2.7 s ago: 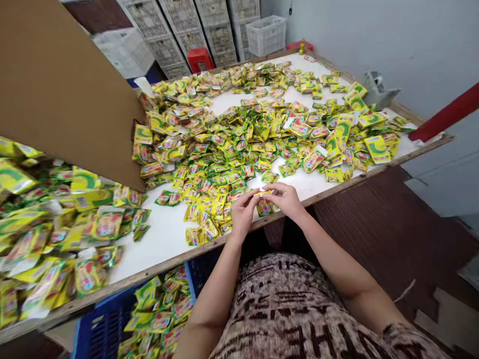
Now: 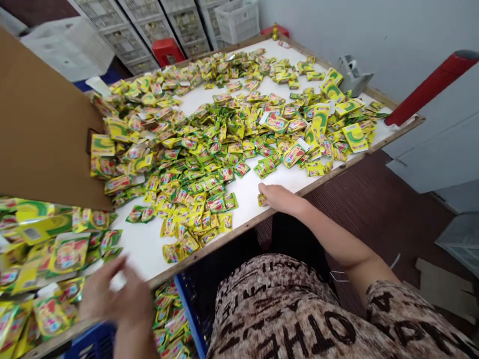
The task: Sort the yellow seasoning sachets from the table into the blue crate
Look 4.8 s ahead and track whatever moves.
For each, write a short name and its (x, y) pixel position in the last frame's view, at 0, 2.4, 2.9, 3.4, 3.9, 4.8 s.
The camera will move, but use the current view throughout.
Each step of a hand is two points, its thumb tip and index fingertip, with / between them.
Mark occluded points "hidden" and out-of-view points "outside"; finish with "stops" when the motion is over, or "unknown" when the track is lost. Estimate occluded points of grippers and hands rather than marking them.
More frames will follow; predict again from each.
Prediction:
bunch of small yellow-green sachets: hidden hidden hidden hidden (263, 194) (282, 180)

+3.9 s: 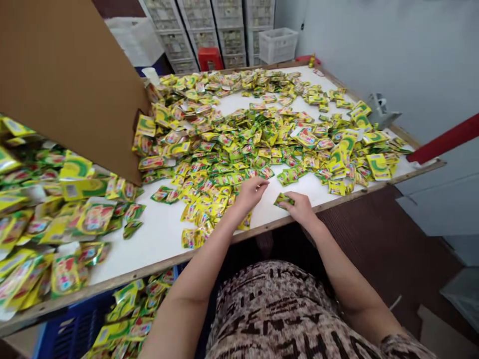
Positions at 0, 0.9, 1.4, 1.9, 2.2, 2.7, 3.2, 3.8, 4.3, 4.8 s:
yellow seasoning pouch: (305, 138) (305, 138) (305, 138) (306, 136) (300, 144) (262, 201) (256, 201) (263, 211) (261, 212) (265, 212)
bunch of small yellow-green sachets: (284, 200) (307, 190) (299, 175) (320, 180) (322, 178) (283, 184) (269, 192) hidden hidden hidden
left hand: (267, 185)/(271, 185) (278, 162)/(277, 155) (293, 168)/(287, 171) (319, 147)/(312, 140) (310, 142)/(298, 137) (268, 205)/(271, 203) (272, 209)/(262, 192) (267, 213)/(266, 208) (259, 208)/(264, 204) (261, 206)/(259, 199)
right hand: (278, 203)/(278, 198) (305, 191)/(305, 193) (298, 176)/(298, 175) (317, 179)/(318, 179) (322, 177)/(321, 178) (278, 187)/(279, 187) (274, 199)/(273, 202) (266, 201)/(262, 202) (265, 207)/(262, 209) (266, 201)/(263, 200)

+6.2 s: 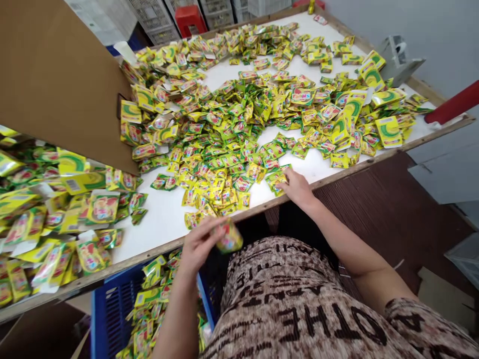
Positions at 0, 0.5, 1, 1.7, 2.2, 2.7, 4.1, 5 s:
yellow seasoning pouch: (330, 111) (330, 111) (330, 111) (314, 123) (256, 179) (254, 190) (257, 195) (237, 215)
bunch of small yellow-green sachets: (278, 181) (275, 187) (277, 180) (285, 179) (275, 167) (256, 174) hidden hidden
right hand: (273, 185)/(280, 182) (273, 183)/(286, 182) (275, 187)/(274, 179) (280, 187)/(279, 185) (274, 169)/(271, 165) (258, 182)/(259, 185) (255, 188)/(256, 188) (284, 177)/(279, 169)

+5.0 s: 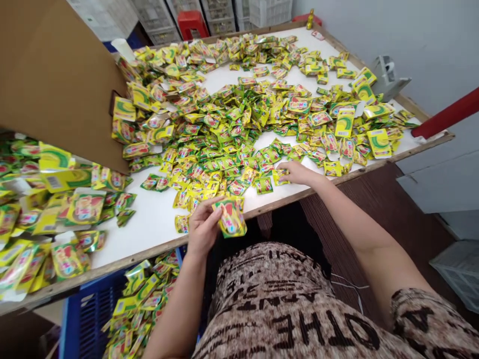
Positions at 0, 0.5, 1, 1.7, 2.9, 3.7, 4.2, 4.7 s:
yellow seasoning pouch: (330, 145) (330, 145) (330, 145) (287, 147) (256, 188) (253, 194) (253, 196) (257, 196)
bunch of small yellow-green sachets: (281, 177) (280, 178) (279, 180) (296, 175) (265, 176) hidden hidden hidden

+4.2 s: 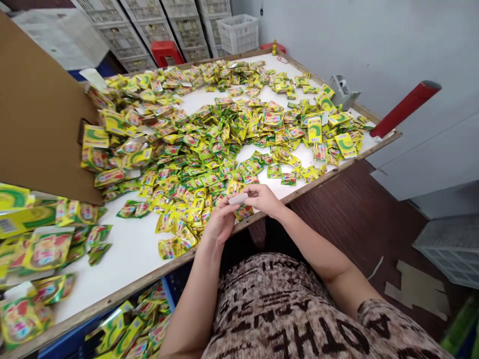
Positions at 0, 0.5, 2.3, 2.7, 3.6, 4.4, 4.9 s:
yellow seasoning pouch: hidden hidden (303, 128) (298, 138) (246, 203) (237, 209) (244, 210)
bunch of small yellow-green sachets: hidden hidden (297, 171) (321, 164) (249, 193) hidden hidden
left hand: (239, 205)/(239, 196) (241, 199)/(239, 195) (289, 141)/(288, 132) (295, 149)/(295, 134) unknown
right hand: (241, 201)/(242, 198) (239, 194)/(242, 196) (306, 176)/(297, 175) (314, 163)/(316, 161) (254, 196)/(250, 200) (242, 207)/(243, 202) (250, 205)/(246, 204)

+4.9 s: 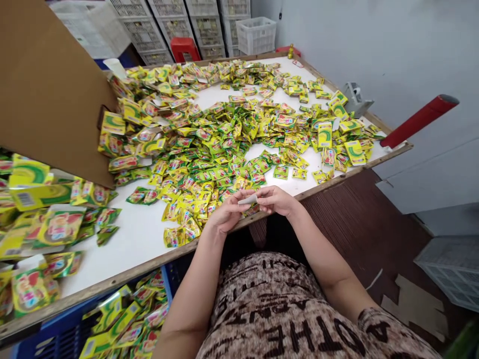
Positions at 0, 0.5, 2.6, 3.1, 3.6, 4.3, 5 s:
yellow seasoning pouch: (328, 157) (328, 157) (328, 157) (328, 157) (330, 149) (259, 179) (244, 199)
bunch of small yellow-green sachets: hidden hidden (280, 171) (274, 162) (275, 165) (276, 172) hidden
left hand: (250, 206)/(253, 192) (243, 190)/(243, 185) unknown
right hand: (256, 201)/(252, 200) (248, 188)/(247, 187) (277, 172)/(280, 166) (278, 170)/(275, 165) (272, 193)/(267, 191) (273, 170)/(272, 165) (242, 199)/(241, 201)

